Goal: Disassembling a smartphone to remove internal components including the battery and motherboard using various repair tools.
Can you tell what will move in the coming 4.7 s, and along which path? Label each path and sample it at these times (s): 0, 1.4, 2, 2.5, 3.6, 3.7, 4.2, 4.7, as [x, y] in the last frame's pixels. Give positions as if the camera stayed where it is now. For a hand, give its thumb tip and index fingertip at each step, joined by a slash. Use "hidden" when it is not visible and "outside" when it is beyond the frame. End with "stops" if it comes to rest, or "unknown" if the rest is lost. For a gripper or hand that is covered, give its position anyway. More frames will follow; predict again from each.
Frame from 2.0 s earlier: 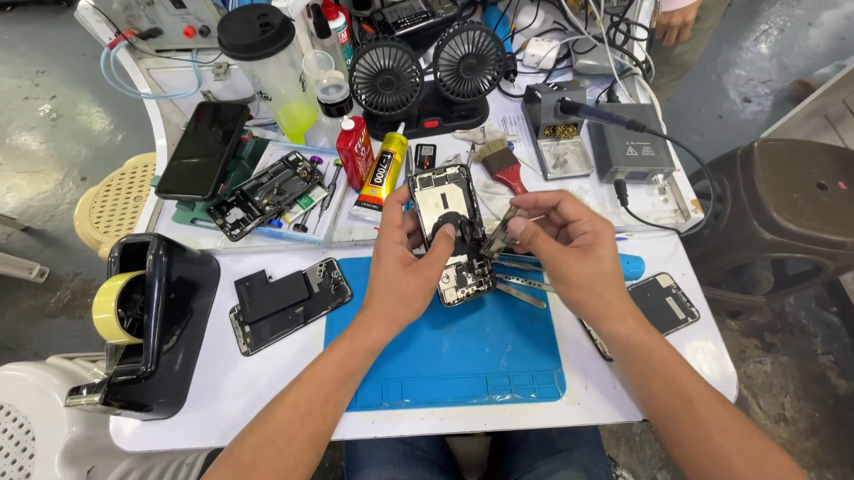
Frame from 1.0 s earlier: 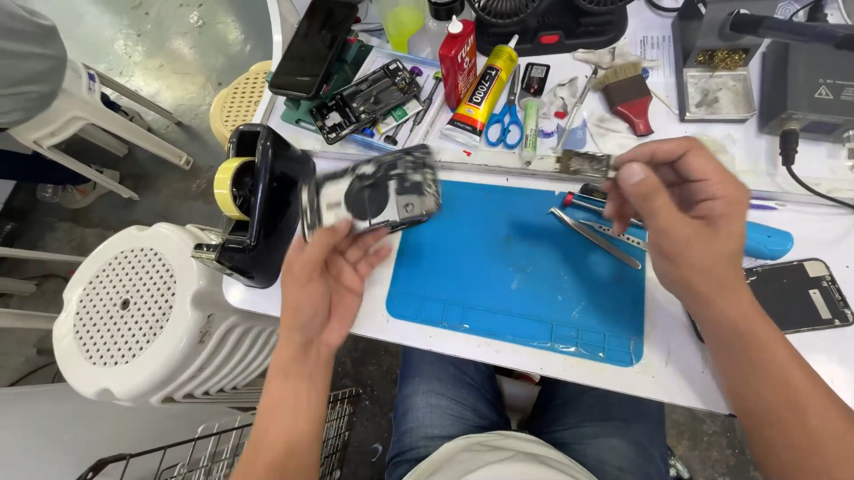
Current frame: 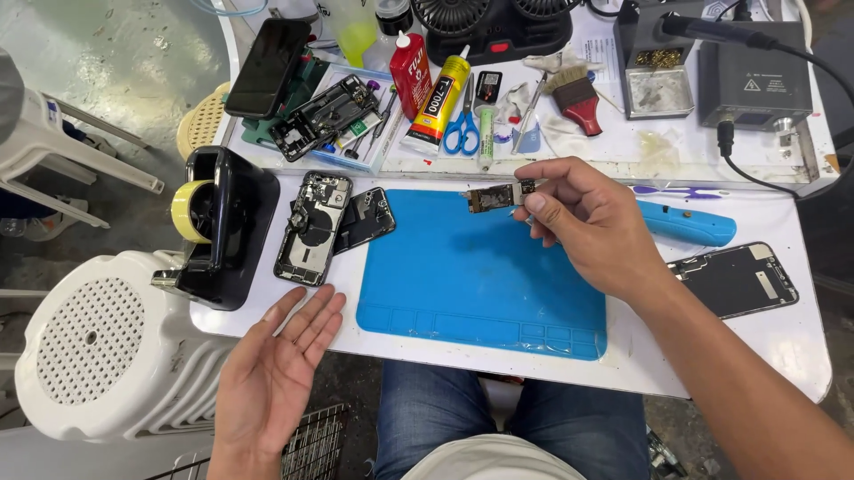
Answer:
small phone motherboard: [502, 196] [531, 161] [518, 170] [520, 180] [524, 184] [525, 188] [529, 191] [526, 203]
left hand: [271, 312]/[303, 291] [516, 176]/[521, 132] [509, 171]/[508, 161] [519, 186]/[509, 173] [518, 185]/[512, 173] [519, 187]/[513, 178] [524, 194]/[518, 182] [513, 193]/[517, 184]
right hand: [533, 198]/[518, 177] [551, 186]/[555, 156] [545, 182]/[537, 179] [532, 187]/[536, 180] [544, 184]/[540, 186] [545, 188]/[545, 194] [549, 190]/[547, 192] [541, 193]/[529, 208]

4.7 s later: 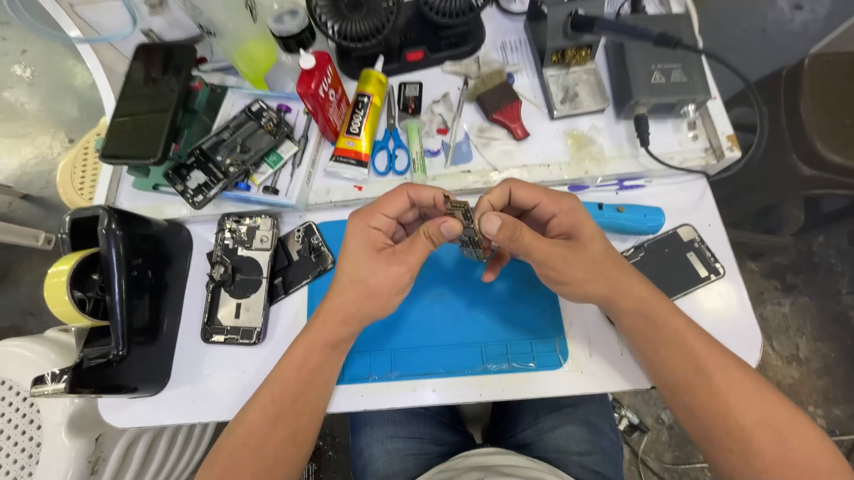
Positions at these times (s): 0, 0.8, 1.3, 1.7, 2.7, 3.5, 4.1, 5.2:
small phone motherboard: [468, 228] [469, 197] [472, 198] [472, 201] [470, 199] [462, 218] [451, 206] [381, 207]
left hand: [453, 219]/[456, 208] [466, 213]/[470, 179] [468, 218]/[470, 177] [462, 225]/[462, 180] [460, 229]/[464, 179] [455, 229]/[474, 193] [441, 200]/[460, 177] [364, 238]/[374, 155]
right hand: [482, 218]/[473, 233] [472, 217]/[475, 212] [483, 204]/[482, 210] [482, 203]/[474, 211] [472, 210]/[480, 204] [490, 213]/[499, 217] [562, 168]/[545, 163] unknown

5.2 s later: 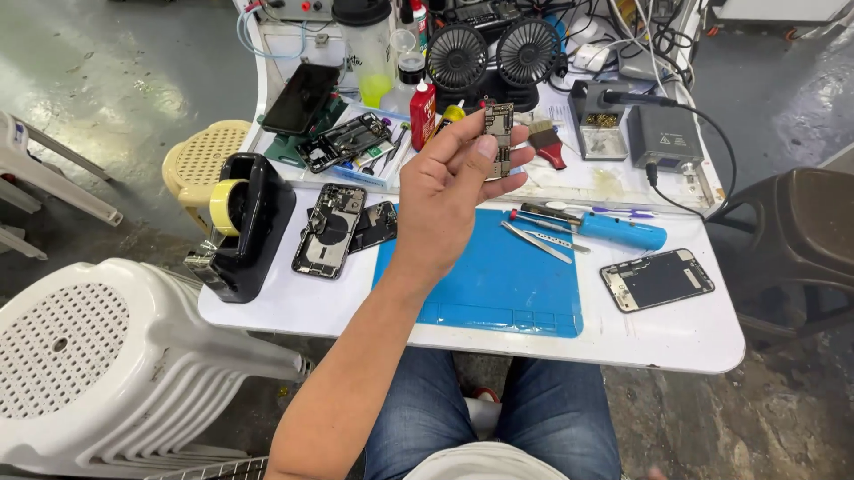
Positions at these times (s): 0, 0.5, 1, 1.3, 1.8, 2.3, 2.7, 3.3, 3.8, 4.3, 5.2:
small phone motherboard: [498, 139] [504, 204] [505, 232] [513, 242] [543, 275] [566, 297] [587, 305] [608, 316] [554, 286] [535, 276] [534, 277]
left hand: [489, 149]/[497, 113] [494, 213]/[507, 177] [508, 250]/[508, 209] [514, 264]/[513, 220] [541, 295]/[543, 253] [555, 317]/[565, 273] [571, 330]/[583, 291] [595, 338]/[605, 295] [541, 301]/[548, 271] [530, 294]/[529, 261] [525, 286]/[525, 259]

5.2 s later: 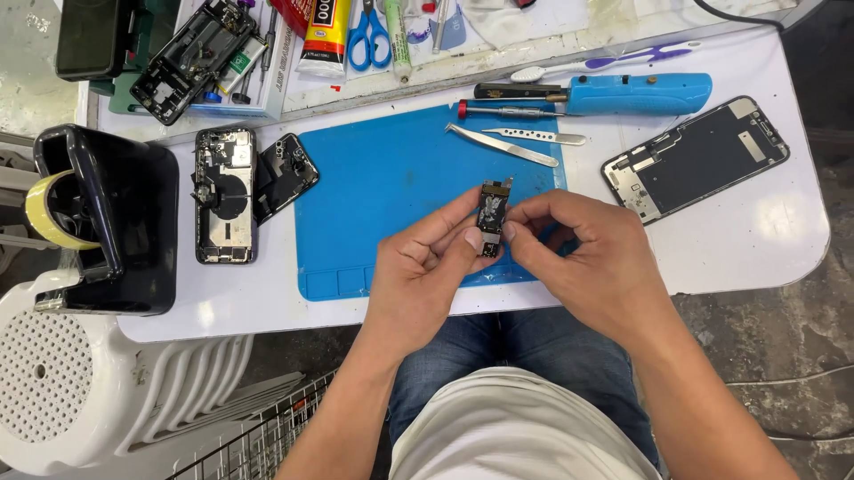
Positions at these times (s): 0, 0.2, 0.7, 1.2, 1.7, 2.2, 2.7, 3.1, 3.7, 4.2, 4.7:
small phone motherboard: [492, 219] [492, 215] [492, 219] [493, 217] [487, 213] [493, 218] [496, 225] [496, 228] [501, 234] [489, 230] [467, 209]
left hand: [479, 239]/[480, 190] [480, 242]/[482, 193] [491, 242]/[494, 191] [488, 252]/[493, 199] [483, 247]/[479, 193] [491, 252]/[495, 198] [488, 259]/[493, 207] [492, 259]/[503, 205] [492, 264]/[499, 213] [476, 256]/[485, 207] [458, 236]/[472, 218]
right hand: [510, 229]/[503, 229] [510, 229]/[501, 229] [495, 235]/[502, 232] [499, 235]/[506, 234] [499, 236]/[504, 236] [497, 239]/[503, 236] [503, 237]/[508, 239] [497, 240]/[507, 229] [521, 233]/[525, 239] [579, 229]/[577, 220] [628, 281]/[638, 251]

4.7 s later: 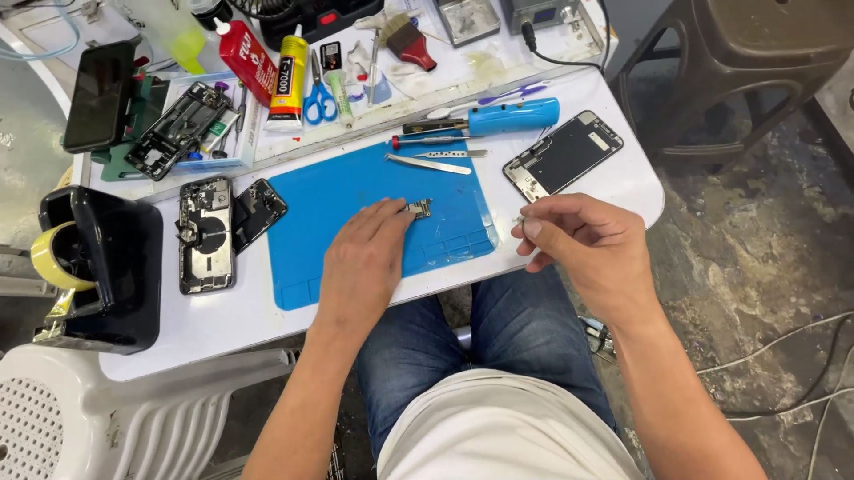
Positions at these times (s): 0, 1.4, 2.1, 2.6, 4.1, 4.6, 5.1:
small phone motherboard: [411, 211] [401, 217] [401, 217] [411, 212] [379, 229] stops
left hand: [405, 228]/[413, 212] [333, 385]/[344, 399] [312, 385]/[315, 379] [405, 226]/[408, 203] [380, 236]/[387, 222] [377, 238]/[381, 220] [370, 241]/[375, 230]
right hand: [526, 228]/[528, 206] [444, 366]/[440, 353] [514, 331]/[509, 358] [514, 320]/[498, 330] [465, 151]/[461, 128] outside outside/[607, 1]

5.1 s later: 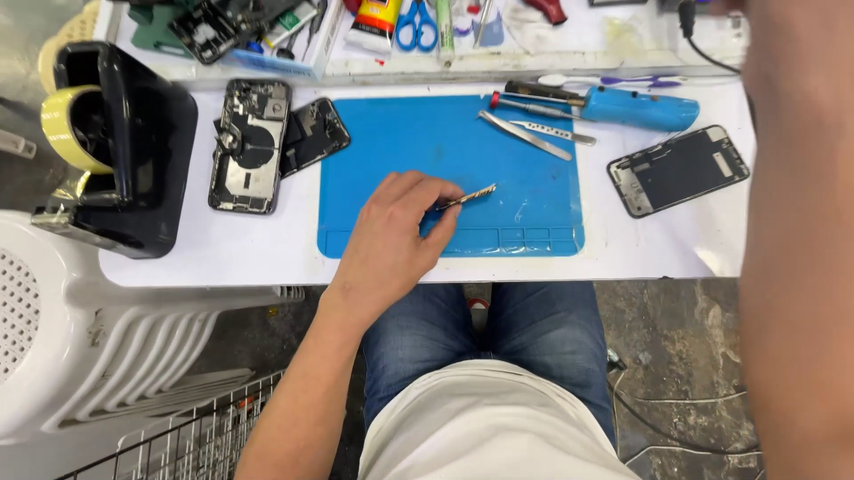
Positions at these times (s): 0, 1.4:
small phone motherboard: [464, 199] [494, 196]
left hand: [456, 209]/[462, 198] [490, 207]/[487, 190]
right hand: outside/[817, 3] outside

